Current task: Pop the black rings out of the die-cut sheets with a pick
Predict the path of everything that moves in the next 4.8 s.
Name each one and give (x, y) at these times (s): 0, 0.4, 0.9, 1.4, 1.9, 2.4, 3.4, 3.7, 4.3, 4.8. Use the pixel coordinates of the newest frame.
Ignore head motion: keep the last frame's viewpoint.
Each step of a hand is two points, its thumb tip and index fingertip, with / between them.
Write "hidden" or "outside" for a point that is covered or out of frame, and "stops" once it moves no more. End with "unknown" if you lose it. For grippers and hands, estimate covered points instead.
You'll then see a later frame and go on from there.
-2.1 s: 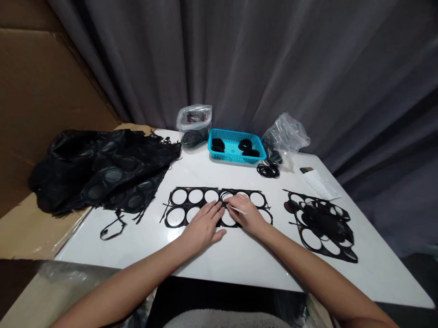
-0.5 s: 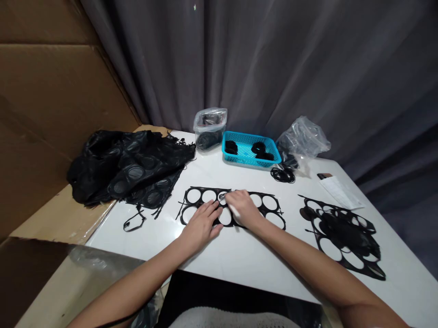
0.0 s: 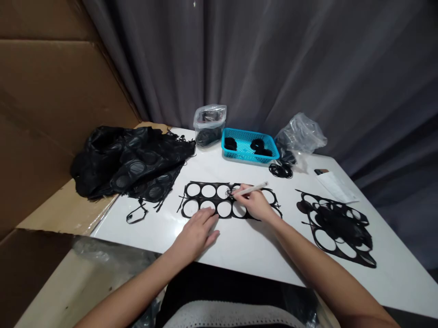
white pick tool: (251, 190) (240, 211) (231, 236) (261, 172) (224, 210) (222, 213) (247, 167) (249, 171) (224, 194) (238, 167)
bunch of thin black rings: (231, 194) (234, 189) (238, 182) (242, 176) hidden hidden (231, 176) (234, 175) (230, 171) (227, 167)
left hand: (218, 230)/(221, 215) (219, 236)/(223, 220) (218, 234)/(223, 221) (215, 240)/(223, 225) (205, 236)/(208, 222) (206, 236)/(208, 222) (200, 235)/(208, 224) (205, 220)/(210, 212) (210, 217)/(211, 204) (208, 218)/(211, 205)
right hand: (236, 194)/(239, 198) (227, 215)/(227, 219) (227, 223)/(220, 220) (244, 176)/(249, 182) (212, 216)/(212, 219) (211, 216)/(211, 221) (238, 172)/(242, 176) (235, 176)/(240, 181) (213, 199)/(213, 202) (233, 170)/(231, 172)

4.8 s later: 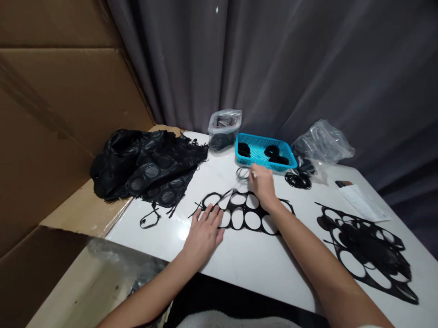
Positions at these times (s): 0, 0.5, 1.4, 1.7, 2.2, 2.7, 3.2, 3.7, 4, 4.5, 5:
white pick tool: (254, 174) (226, 195) (219, 210) (232, 170) (226, 206) (223, 218) (217, 233) (222, 223) (217, 247) (281, 167) (335, 157)
bunch of thin black rings: (243, 174) (212, 197) (211, 198) (224, 171) (206, 214) (203, 221) (203, 220) (201, 221) (202, 220) (255, 172) (298, 167)
left hand: (222, 226)/(225, 213) (214, 228)/(211, 212) (214, 229)/(211, 211) (213, 228)/(211, 212) (207, 247)/(208, 233) (207, 247)/(209, 232) (205, 246)/(208, 231) (205, 247)/(209, 232) (204, 246)/(207, 231) (202, 236)/(208, 229) (286, 170)/(286, 147)
right hand: (249, 177)/(246, 179) (215, 201)/(216, 204) (211, 210)/(210, 215) (229, 172)/(225, 175) (213, 213)/(216, 218) (210, 225)/(210, 229) (207, 230)/(205, 233) (208, 226)/(210, 233) (209, 234)/(203, 233) (257, 168)/(260, 174) (302, 161)/(306, 169)

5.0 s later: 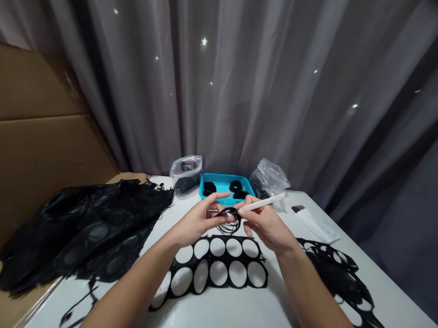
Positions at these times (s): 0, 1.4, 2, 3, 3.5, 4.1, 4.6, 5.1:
white pick tool: (263, 203) (254, 202) (237, 180) hidden hidden (232, 245) (193, 230) (173, 183)
black two-row die-cut sheet: (211, 261) (211, 261) (211, 261) (300, 272) (341, 277) stops
bunch of thin black rings: (229, 220) (238, 228) (235, 185) (239, 188) stops
stack of black die-cut sheets: (92, 232) (92, 232) (92, 232) (121, 228) (123, 225) (162, 231) (167, 233) (147, 232)
left hand: (231, 218)/(231, 195) (211, 209)/(217, 196) (192, 195)/(200, 185) (96, 222)/(99, 217) (122, 205)/(116, 211) (183, 271)/(192, 260) (139, 299)/(147, 299) (61, 235)/(68, 225)
right hand: (239, 210)/(247, 215) (241, 215)/(248, 213) (230, 181)/(232, 179) unknown

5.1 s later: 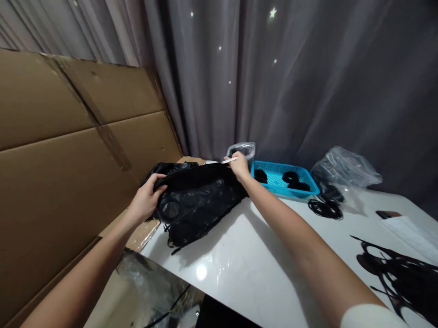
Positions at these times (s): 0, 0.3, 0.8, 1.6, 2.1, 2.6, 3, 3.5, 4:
white pick tool: (229, 160) (208, 187) (211, 178) (349, 235) (347, 221) (359, 228) (353, 227) (334, 240) (378, 252)
stack of black die-cut sheets: (200, 200) (189, 205) (178, 189) stops
black three-row die-cut sheet: hidden hidden (184, 193) (280, 245) (276, 240) (274, 235) stops
left hand: (168, 184)/(168, 179) (154, 200)/(157, 193) (143, 192)/(149, 189) (234, 198)/(231, 205) (240, 196)/(239, 197) (323, 256)/(325, 237) (319, 254)/(324, 235) (318, 255)/(324, 235) (324, 278)/(332, 257)
right hand: (223, 158)/(229, 162) (204, 185)/(209, 181) (210, 172)/(210, 173) (323, 226)/(345, 225) (332, 210)/(345, 215) (332, 224)/(330, 226) (330, 226)/(332, 230) (328, 228)/(325, 232) (348, 244)/(344, 249)

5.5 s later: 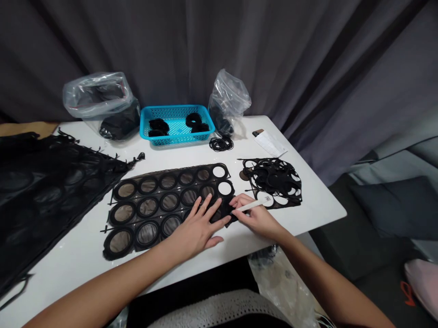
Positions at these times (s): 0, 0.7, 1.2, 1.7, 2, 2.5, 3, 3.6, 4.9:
white pick tool: (250, 206) (270, 182) (231, 211) (226, 240) (238, 179) (221, 187) (220, 191) (216, 168) (196, 173)
left hand: (221, 239)/(231, 218) (219, 247)/(227, 220) (204, 252)/(214, 228) (203, 251)/(214, 228) (208, 240)/(211, 212) (200, 224)/(207, 204) (200, 224)/(207, 204) (200, 203)/(200, 185) (183, 211)/(185, 191)
right hand: (235, 209)/(241, 214) (252, 178)/(251, 183) (215, 219)/(218, 223) (220, 217)/(215, 221) (223, 179)/(225, 184) (208, 195)/(213, 199) (206, 199)/(207, 203) (205, 172)/(205, 176) (183, 180)/(184, 183)

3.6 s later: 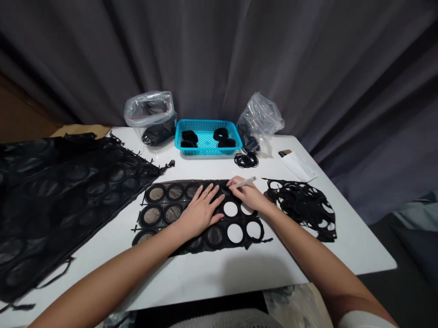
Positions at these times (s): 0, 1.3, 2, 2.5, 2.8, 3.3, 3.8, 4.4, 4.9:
white pick tool: (243, 183) (224, 185) (224, 187) (237, 173) (209, 184) (203, 188) (222, 161) (182, 189) (202, 167)
bunch of thin black discs: hidden hidden hidden (222, 176) (218, 174) (212, 170) (206, 165) (196, 169) (187, 173)
left hand: (222, 216)/(224, 197) (206, 222)/(210, 201) (206, 222)/(210, 202) (205, 224)/(209, 203) (189, 227)/(192, 205) unknown
right hand: (231, 185)/(231, 189) (210, 190)/(210, 193) (211, 193)/(213, 197) (226, 173)/(224, 177) (197, 186)/(197, 190) (190, 197)/(194, 201) (206, 165)/(206, 169) (170, 199)/(172, 202) (187, 171)/(186, 176)

